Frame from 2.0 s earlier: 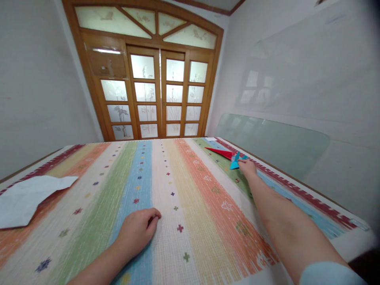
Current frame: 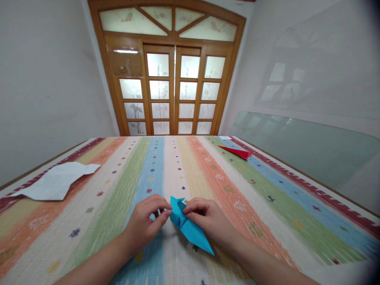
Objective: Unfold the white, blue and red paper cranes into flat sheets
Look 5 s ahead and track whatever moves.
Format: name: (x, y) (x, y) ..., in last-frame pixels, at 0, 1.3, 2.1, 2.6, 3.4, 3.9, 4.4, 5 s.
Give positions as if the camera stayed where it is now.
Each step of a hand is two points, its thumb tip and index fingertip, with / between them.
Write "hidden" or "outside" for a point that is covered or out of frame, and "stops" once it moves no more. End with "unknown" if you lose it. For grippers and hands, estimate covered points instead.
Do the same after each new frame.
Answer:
blue origami crane paper: (185, 223) (181, 212) (182, 230) (185, 218) (185, 221) (182, 227) (184, 224) (178, 218)
left hand: (170, 210)/(173, 211) (165, 201)/(168, 202) (172, 211)/(175, 214) (165, 206)/(171, 193) (172, 214)/(176, 205) (169, 210)/(175, 207) (173, 210)/(174, 211) (170, 209)/(173, 210)
right hand: (186, 213)/(183, 215) (200, 193)/(185, 190) (186, 217)/(184, 222) (188, 211)/(188, 212) (187, 211)/(189, 215) (185, 217)/(188, 223) (184, 213)/(186, 218) (182, 212)/(179, 206)

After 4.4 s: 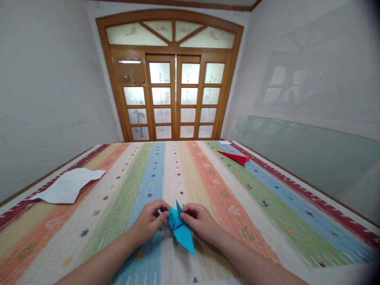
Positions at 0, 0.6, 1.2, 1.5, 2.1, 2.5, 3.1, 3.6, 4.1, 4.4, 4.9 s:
blue origami crane paper: (179, 226) (175, 221) (178, 209) (179, 206) (171, 221) (174, 216) (176, 217) (170, 220) (173, 205) (181, 198) (176, 214)
left hand: (170, 214)/(171, 214) (167, 213)/(170, 213) (163, 204)/(165, 206) (158, 196)/(158, 197) (166, 212)/(167, 204) (167, 212)/(167, 216) (167, 210)/(167, 214) (162, 207)/(166, 208) (158, 206)/(160, 206) (156, 204)/(162, 210) (167, 215)/(166, 213)
right hand: (179, 216)/(181, 221) (178, 216)/(176, 210) (183, 212)/(181, 212) (187, 207)/(185, 208) (179, 229)/(174, 227) (182, 218)/(179, 210) (186, 205)/(181, 200) (187, 200)/(184, 212) (187, 201)/(187, 203) (195, 194)/(193, 195) (187, 203)/(185, 207)

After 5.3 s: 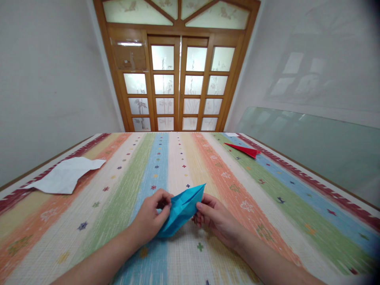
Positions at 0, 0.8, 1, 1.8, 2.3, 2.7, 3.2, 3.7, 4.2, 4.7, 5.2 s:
blue origami crane paper: (182, 210) (183, 204) (184, 204) (179, 204) (176, 204) (179, 197) (175, 215) (167, 217) (167, 223) (165, 225) (165, 226)
left hand: (171, 205)/(171, 205) (174, 204)/(174, 195) (173, 203)/(174, 196) (168, 193)/(163, 199) (168, 192)/(163, 199) (164, 191)/(160, 197) (171, 209)/(175, 205) (160, 188)/(160, 198) (162, 195)/(162, 205) (164, 203)/(169, 208) (165, 206)/(170, 208)
right hand: (196, 203)/(194, 206) (199, 201)/(193, 201) (198, 202)/(193, 202) (202, 195)/(196, 198) (191, 216)/(192, 209) (199, 202)/(198, 201) (199, 220)/(194, 223) (200, 219)/(192, 224) (197, 223)/(189, 226) (191, 232)/(181, 229) (187, 230)/(178, 225)

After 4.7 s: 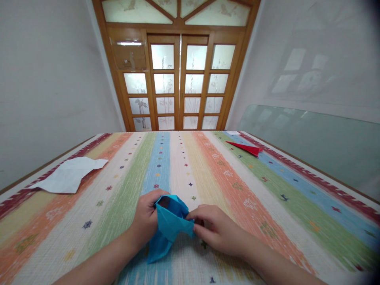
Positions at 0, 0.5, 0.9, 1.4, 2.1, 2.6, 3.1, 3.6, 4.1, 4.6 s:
blue origami crane paper: (169, 224) (170, 225) (173, 230) (170, 225) (170, 211) (172, 194) (172, 204) (173, 196) (171, 198) (172, 192)
left hand: (168, 202)/(172, 207) (169, 205)/(174, 207) (175, 212)/(181, 210) (172, 198)/(171, 207) (165, 185)/(166, 189) (156, 180)/(159, 180) (160, 181)/(161, 185) (155, 179)/(158, 178) (155, 180)/(158, 180) (152, 177)/(155, 178)
right hand: (195, 230)/(185, 227) (191, 229)/(182, 224) (190, 234)/(187, 239) (195, 236)/(193, 239) (207, 212)/(203, 213) (212, 201)/(206, 202) (199, 215)/(195, 205) (207, 207)/(201, 210) (201, 218)/(198, 210) (203, 214)/(205, 217)

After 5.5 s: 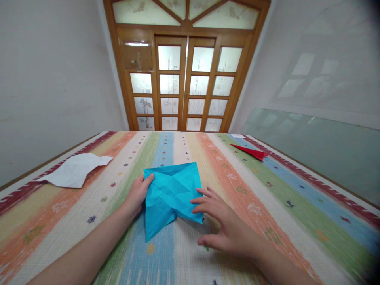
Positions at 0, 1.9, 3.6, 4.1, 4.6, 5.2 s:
blue origami crane paper: (172, 196) (131, 158) hidden hidden (71, 171) (71, 171)
left hand: (156, 175)/(158, 177) (111, 162)/(111, 159) unknown
right hand: (199, 244)/(193, 215) (206, 195)/(204, 195) (203, 195)/(201, 195) (202, 196)/(201, 196) (203, 198)/(201, 198) (205, 207)/(200, 194)

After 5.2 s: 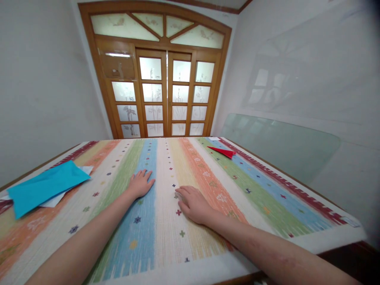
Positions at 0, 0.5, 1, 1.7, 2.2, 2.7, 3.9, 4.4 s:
red folded origami paper: (224, 152) (224, 152) (224, 152) (224, 152) (224, 152) (223, 151) (174, 165) (161, 177)
left hand: (154, 179)/(151, 172) (141, 175)/(137, 169) (141, 176)/(137, 169) unknown
right hand: (181, 201)/(177, 191) (214, 169)/(216, 165) (218, 165)/(221, 162) unknown

